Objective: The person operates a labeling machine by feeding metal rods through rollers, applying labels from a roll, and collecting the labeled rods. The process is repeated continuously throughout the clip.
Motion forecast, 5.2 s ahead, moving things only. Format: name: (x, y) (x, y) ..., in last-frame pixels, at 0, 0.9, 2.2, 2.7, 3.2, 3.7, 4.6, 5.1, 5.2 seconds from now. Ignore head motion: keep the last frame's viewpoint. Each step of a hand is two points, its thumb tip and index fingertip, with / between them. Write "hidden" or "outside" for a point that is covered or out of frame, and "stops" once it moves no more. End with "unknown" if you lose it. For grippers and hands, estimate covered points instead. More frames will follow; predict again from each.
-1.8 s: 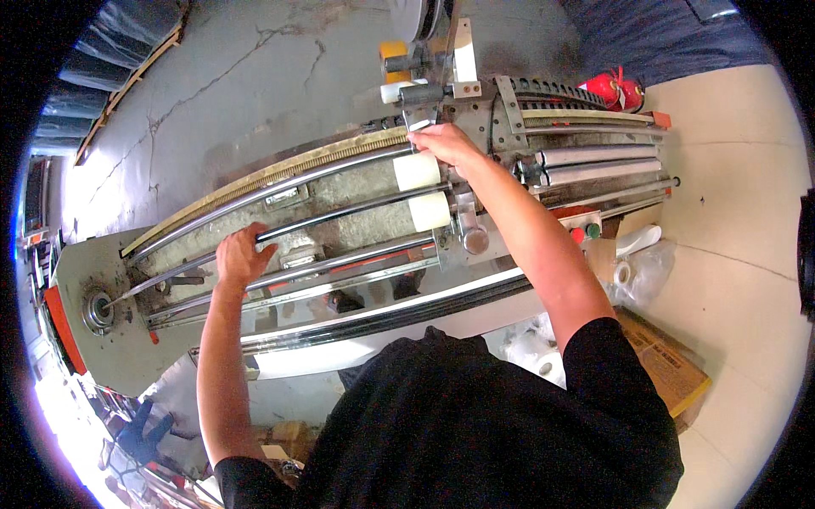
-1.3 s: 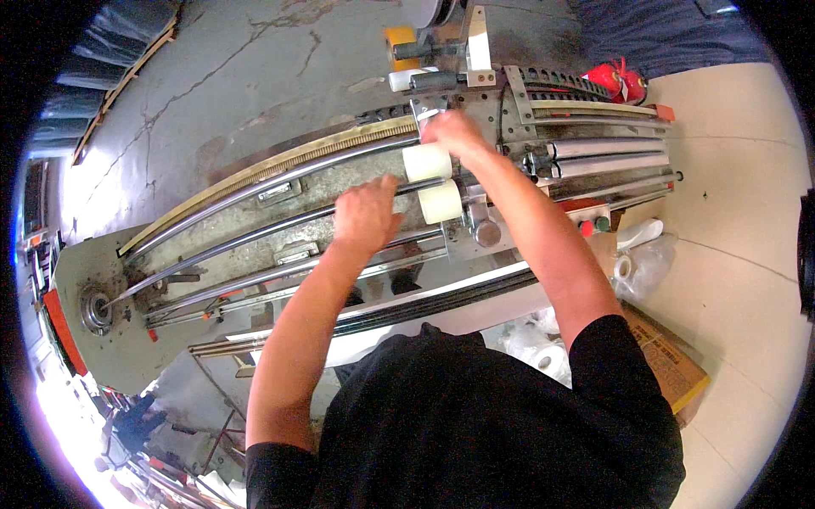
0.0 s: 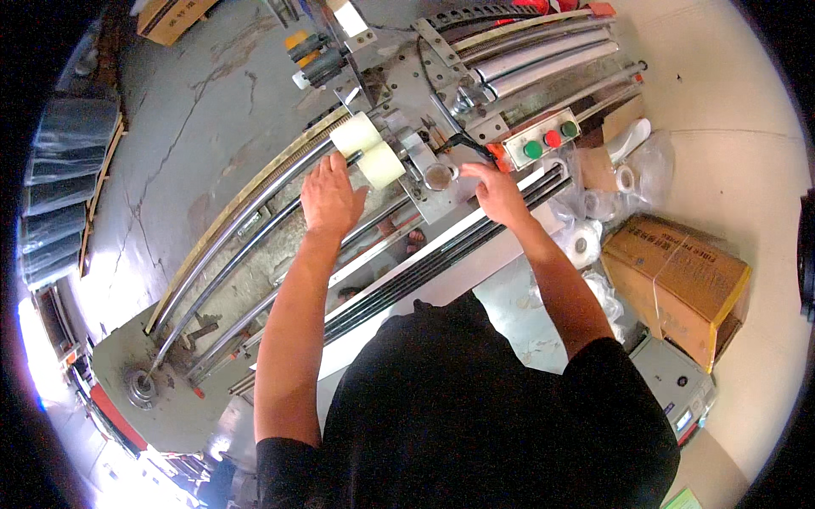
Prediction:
long black-wrapped metal rod: (293, 206) (276, 209) (281, 223) (276, 245) (277, 237) (276, 239) (282, 215) (290, 219) (289, 221)
clear tape strip: hidden hidden (362, 172) (366, 165) (356, 148) (361, 153) hidden hidden hidden
left hand: (362, 189)/(340, 164) (359, 158)/(323, 128) (359, 163)/(361, 173) (355, 171)/(352, 172) (354, 179)/(336, 166) (360, 182)/(336, 161) (345, 168)/(336, 166) (352, 178)/(341, 173) (354, 180)/(344, 174)
right hand: (476, 185)/(462, 167) (464, 184)/(468, 169) (370, 180)/(378, 169) (381, 150)/(373, 158) (369, 125)/(361, 141) (380, 125)/(367, 139) (405, 395)/(405, 393) (447, 183)/(447, 169) (448, 186)/(447, 172)

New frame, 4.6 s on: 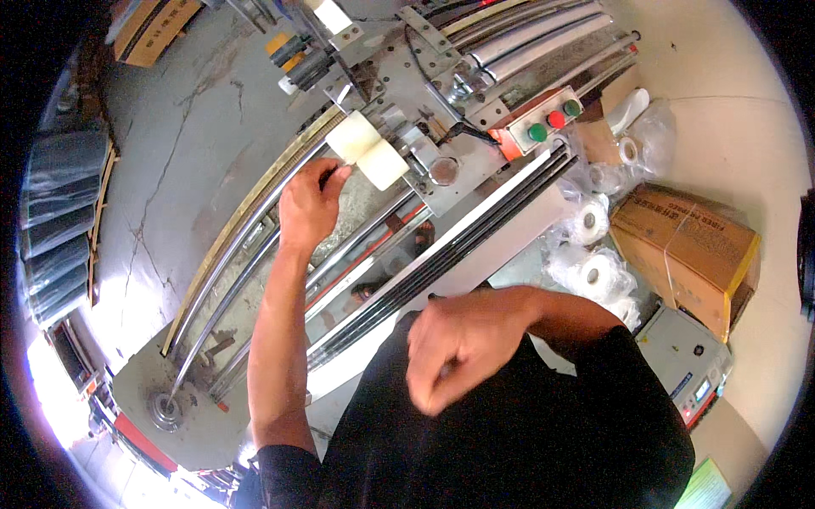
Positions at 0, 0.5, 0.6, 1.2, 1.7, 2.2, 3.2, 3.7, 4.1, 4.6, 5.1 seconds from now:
long black-wrapped metal rod: (285, 225) (294, 228) (294, 231) (304, 251) (306, 252) (341, 296) (383, 293) hidden hidden hidden hidden
long black-wrapped metal rod: hidden hidden hidden hidden hidden hidden hidden (372, 335) (366, 336) (366, 341) (377, 319)
left hand: (346, 170)/(336, 167) (354, 179)/(342, 174) (356, 180)/(345, 175) (366, 203)/(357, 190) (191, 358)/(198, 361) (274, 343)/(279, 340) (368, 305)/(377, 305) (279, 400)/(283, 399) (278, 391)/(286, 391) (279, 395)/(282, 393) (267, 392)/(275, 393)
right hand: (433, 405)/(431, 401) (453, 171)/(452, 157) (454, 175)/(451, 160) (308, 273)/(297, 262) (303, 244)/(314, 255) (531, 148)/(516, 145) (555, 162)/(551, 162) (406, 315)/(402, 309) (356, 360)/(348, 351) (359, 357)/(348, 348) (409, 319)/(406, 310)

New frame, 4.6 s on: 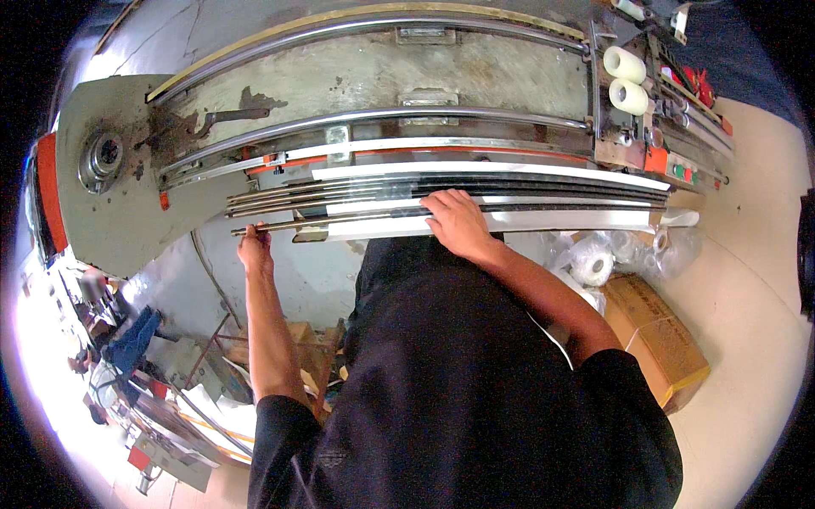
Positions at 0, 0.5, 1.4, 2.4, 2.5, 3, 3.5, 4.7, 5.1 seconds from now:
long black-wrapped metal rod: (446, 210) (445, 201) (444, 201) (432, 208) (454, 215) (630, 158) (663, 120) (634, 100) (640, 104)
left hand: (249, 224)/(254, 224) (236, 212)/(244, 219) (227, 191)/(233, 194) (202, 238)/(210, 240) (205, 243)/(214, 240) (306, 152)/(318, 152) (355, 86)/(352, 87) (596, 43)/(571, 49) (569, 58)/(562, 60)
right hand: (429, 220)/(425, 203) (502, 217)/(505, 207) (499, 216)/(505, 208) (406, 220)/(407, 209) (424, 225)/(425, 214) (612, 165)/(610, 154) (649, 116)/(649, 106) (637, 102)/(639, 90) (642, 107)/(644, 93)

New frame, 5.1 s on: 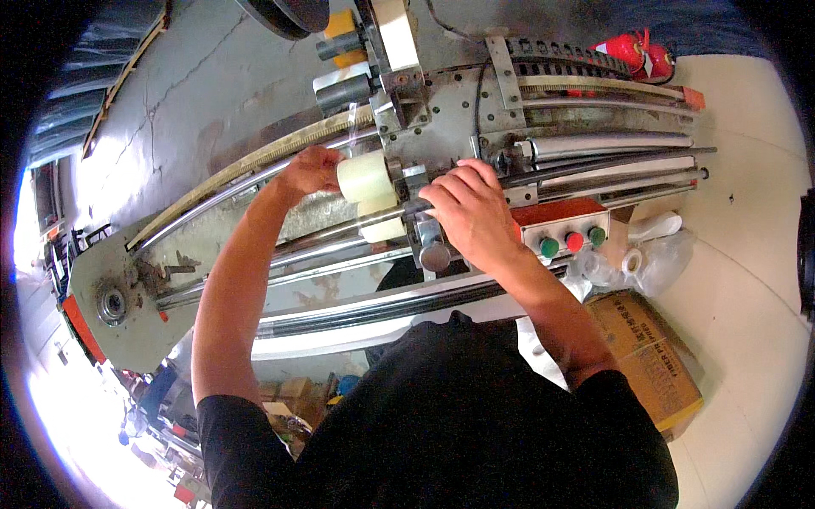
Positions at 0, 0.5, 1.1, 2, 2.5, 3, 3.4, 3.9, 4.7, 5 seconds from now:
long black-wrapped metal rod: (446, 197) (449, 213) (445, 211) (436, 194) (441, 197) (438, 191) (435, 184) (446, 177) stops
clear tape strip: (352, 131) (354, 145) (357, 156) (361, 160) (364, 153) (364, 155) hidden hidden hidden hidden
left hand: (352, 172)/(355, 172) (360, 226)/(360, 210) (361, 207)/(338, 194) (372, 218)/(366, 203) (375, 229)/(361, 186) (370, 215)/(351, 170) (326, 219)/(318, 218) (386, 239)/(374, 182) (393, 226)/(376, 176) (401, 224)/(383, 176)
right hand: (439, 208)/(428, 192) (440, 230)/(434, 213) (439, 222)/(432, 206) (434, 205)/(427, 186) (435, 208)/(431, 194) (429, 206)/(430, 185) (429, 195)/(430, 172) (447, 177)/(447, 170) (577, 250)/(589, 225) (497, 283)/(490, 268)

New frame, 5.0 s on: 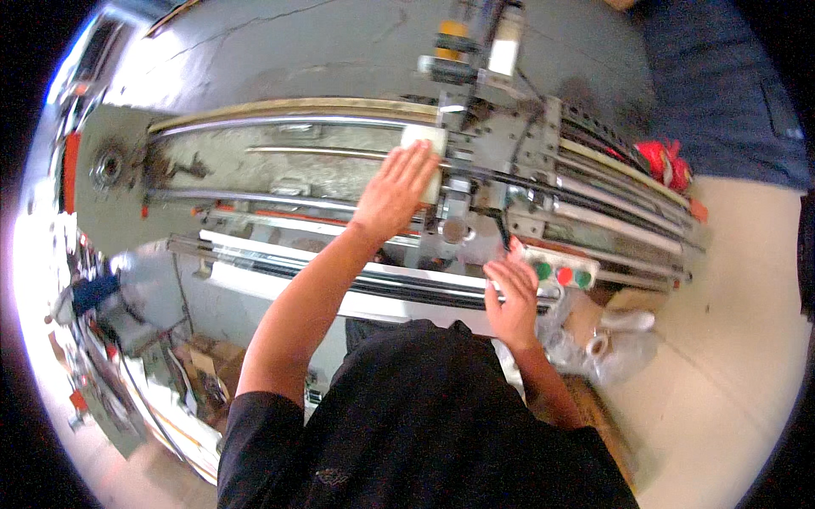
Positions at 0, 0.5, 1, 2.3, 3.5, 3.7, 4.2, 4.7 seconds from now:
long black-wrapped metal rod: (484, 174) (468, 165) (370, 149) (250, 145) (241, 143) (242, 142) (234, 143) (227, 143)
left hand: (426, 205)/(435, 155) (408, 200)/(421, 147) (345, 177)/(355, 140) (177, 175)/(173, 143) (167, 161)/(167, 145) stops
right hand: (491, 284)/(490, 267) (428, 305)/(424, 292) (331, 278)/(331, 268) (439, 142)/(475, 139) (501, 162)/(529, 160) (499, 163)/(529, 157) (497, 168)/(531, 163) (482, 169)/(513, 157)

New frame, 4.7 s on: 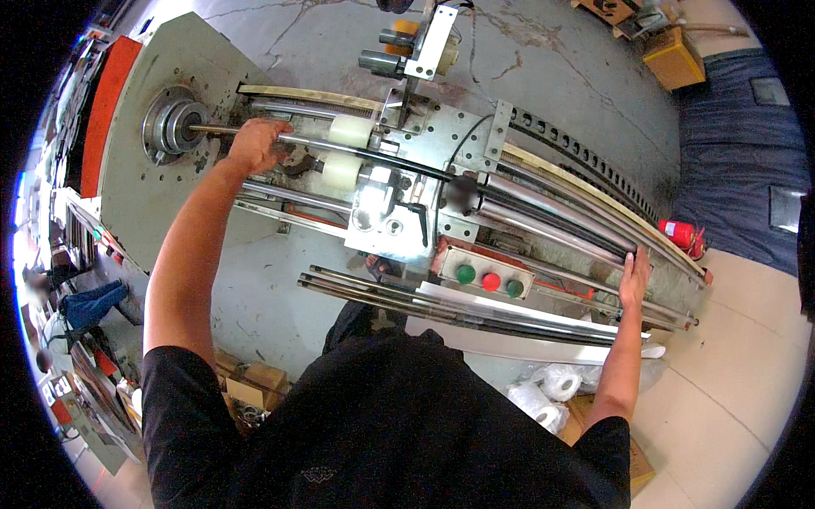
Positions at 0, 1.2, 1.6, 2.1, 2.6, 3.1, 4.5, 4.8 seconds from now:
long black-wrapped metal rod: (427, 169) (407, 160) (403, 159) (396, 158) (394, 158) (383, 154) (362, 149) (346, 145)
left hand: (282, 154)/(286, 130) (274, 151)/(278, 131) (317, 158)/(322, 142) (268, 149)/(269, 132) (279, 154)/(281, 132) (321, 164)/(323, 140) (315, 164)/(320, 136) (254, 147)/(254, 128)
right hand: (629, 255)/(639, 246) (593, 246)/(607, 231) (555, 236)/(572, 214) (528, 222)/(549, 199) (517, 218)/(539, 196) (426, 195)/(454, 167) (391, 182)/(413, 157) (399, 182)/(419, 158)

